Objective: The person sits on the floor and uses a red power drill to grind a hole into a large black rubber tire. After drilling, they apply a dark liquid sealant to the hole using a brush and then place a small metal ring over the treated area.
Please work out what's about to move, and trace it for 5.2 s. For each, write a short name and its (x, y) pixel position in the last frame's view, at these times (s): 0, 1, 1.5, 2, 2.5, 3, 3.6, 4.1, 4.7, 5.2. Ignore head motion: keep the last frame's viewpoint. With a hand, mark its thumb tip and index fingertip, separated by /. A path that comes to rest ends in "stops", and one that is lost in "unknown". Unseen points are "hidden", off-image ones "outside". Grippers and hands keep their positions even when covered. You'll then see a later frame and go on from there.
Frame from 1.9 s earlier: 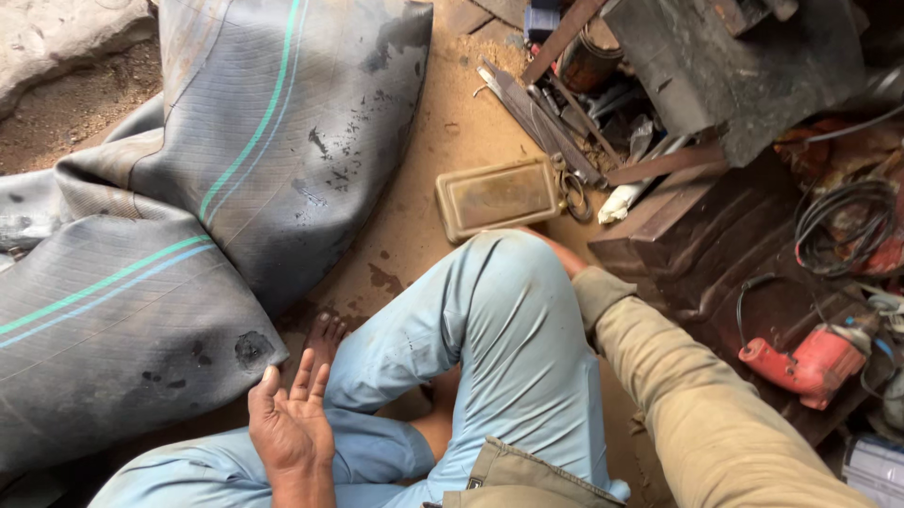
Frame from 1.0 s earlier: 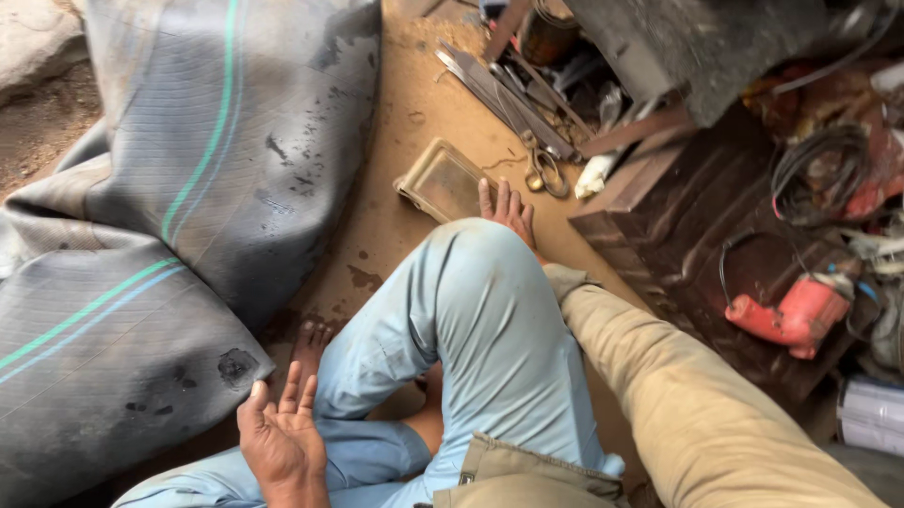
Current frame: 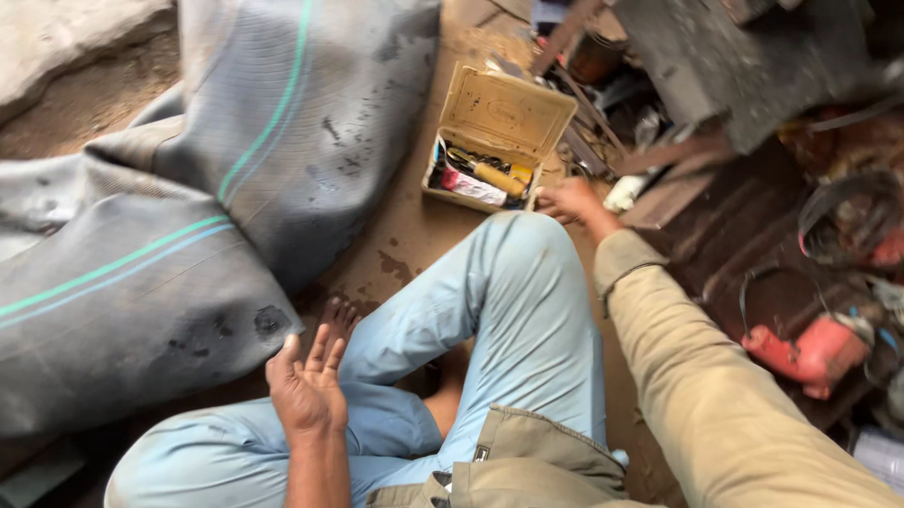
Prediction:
white-backed rubber strip: hidden (480, 163) (365, 306) (375, 331) (374, 314) (382, 318) (365, 348) (364, 308) (342, 309) (331, 351)
large metal scissors: (577, 166) (577, 166) (577, 166) (577, 166) (577, 166) (577, 166) (577, 166) (583, 168) (592, 170) (439, 248)
left hand: (288, 340)/(288, 340) (353, 320)/(347, 299) (357, 313)/(386, 305) (369, 328)/(372, 310) (390, 323)/(393, 309) (385, 332)/(360, 302) (358, 321)/(365, 323) (356, 306)/(363, 311) (332, 301)/(341, 296) (319, 333)/(327, 326)
right hand: (540, 187)/(542, 196) (508, 175)/(482, 151) (409, 382)/(373, 371) (407, 335)/(393, 323) (389, 323)/(391, 314) (397, 306)/(394, 306) (573, 138)/(570, 138) (556, 175)/(567, 162) (591, 164)/(593, 183) (466, 308)/(448, 277)

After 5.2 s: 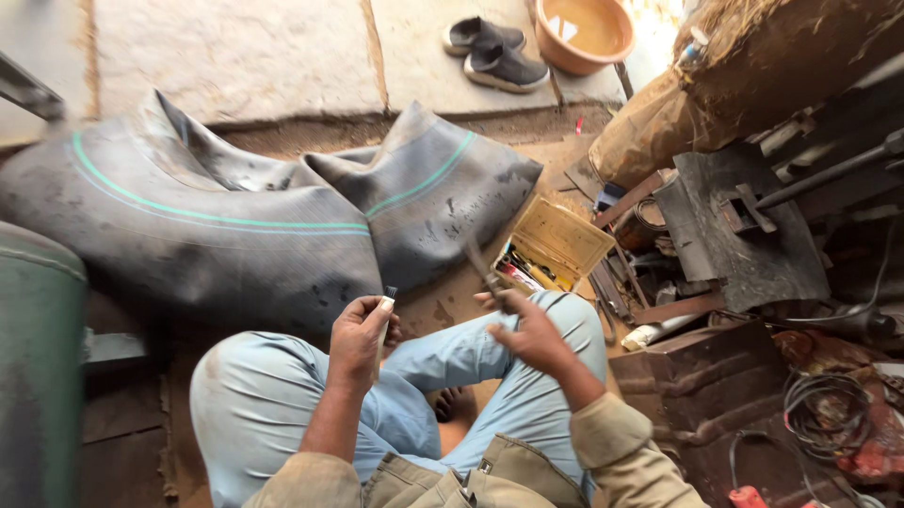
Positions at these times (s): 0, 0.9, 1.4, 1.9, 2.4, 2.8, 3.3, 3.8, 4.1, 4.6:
white-backed rubber strip: (383, 325) (275, 404) (257, 440) (242, 463) (226, 486) (305, 493) (298, 468) (281, 495) stops
large metal scissors: (489, 279) (324, 406) (303, 421) (315, 415) (314, 417) (312, 412) (436, 281) (425, 282) (419, 263) (419, 263)
small black rubber patch: hidden hidden (211, 478) (218, 469) (212, 460) (212, 460) (212, 460) (212, 460) (219, 447) (358, 383)
left hand: (388, 302)/(391, 303) (264, 415)/(280, 408) (264, 446)/(277, 441) (265, 445)/(277, 443) (229, 472)/(239, 467) (297, 500)/(294, 490) (274, 466)/(249, 453) (249, 422)/(240, 411) (252, 417)/(245, 416) (370, 374)/(367, 376)
right hand: (490, 328)/(485, 304) (344, 478)/(361, 411) (325, 490)/(346, 424) (332, 475)/(359, 421) (337, 477)/(358, 417) (343, 472)/(345, 406) (427, 311)/(438, 319) (432, 306)/(440, 298) (410, 317)/(417, 306) (390, 354)/(385, 340)

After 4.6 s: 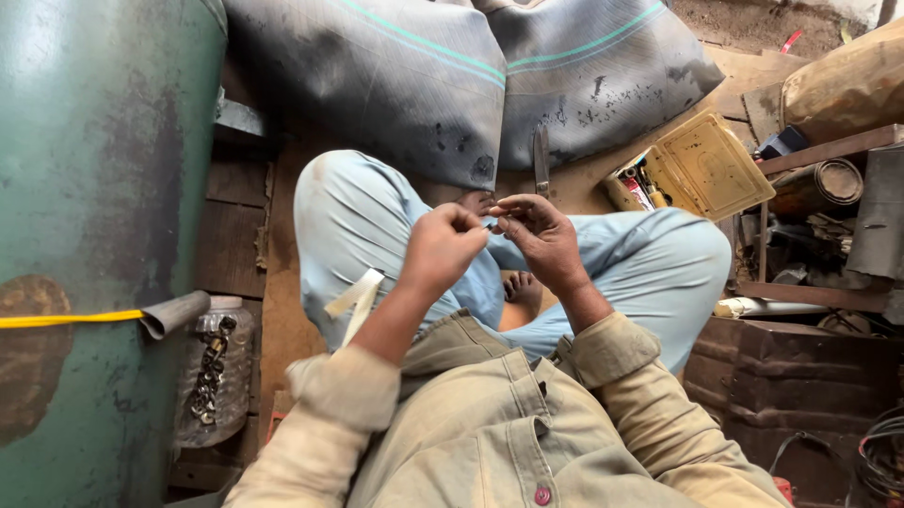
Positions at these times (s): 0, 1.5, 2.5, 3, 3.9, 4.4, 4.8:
small black rubber patch: (490, 222) (510, 171) (488, 159) stops
left hand: (480, 230)/(476, 231) (486, 181)/(475, 179) (472, 171)/(476, 172) (491, 170)/(479, 172) (467, 162)/(477, 165) stops
right hand: (503, 221)/(503, 205) (518, 174)/(516, 169) (498, 163)/(505, 145) (497, 162)/(505, 143) (500, 167)/(501, 163) stops

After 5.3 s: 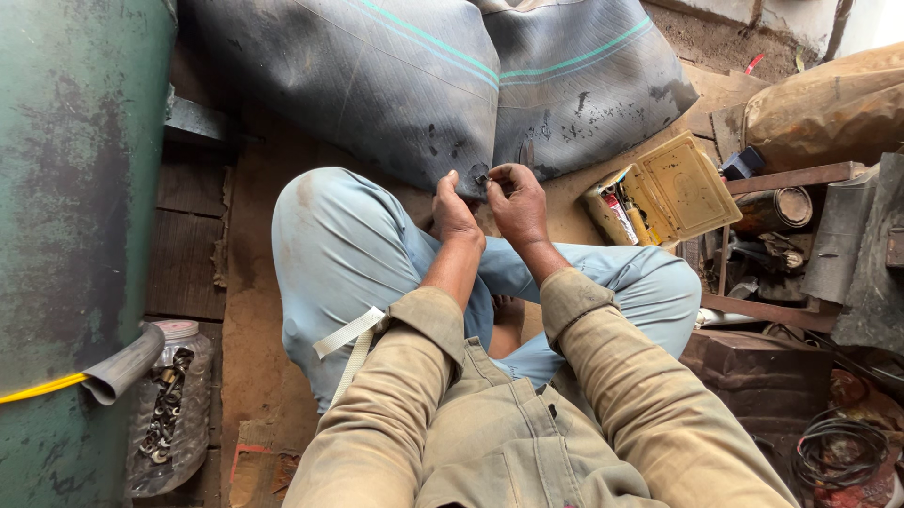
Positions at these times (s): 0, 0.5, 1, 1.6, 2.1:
right hand: (491, 182)/(493, 175) (488, 184)/(485, 180) (491, 184)/(489, 179) (486, 200)/(482, 181) (516, 182)/(504, 172)

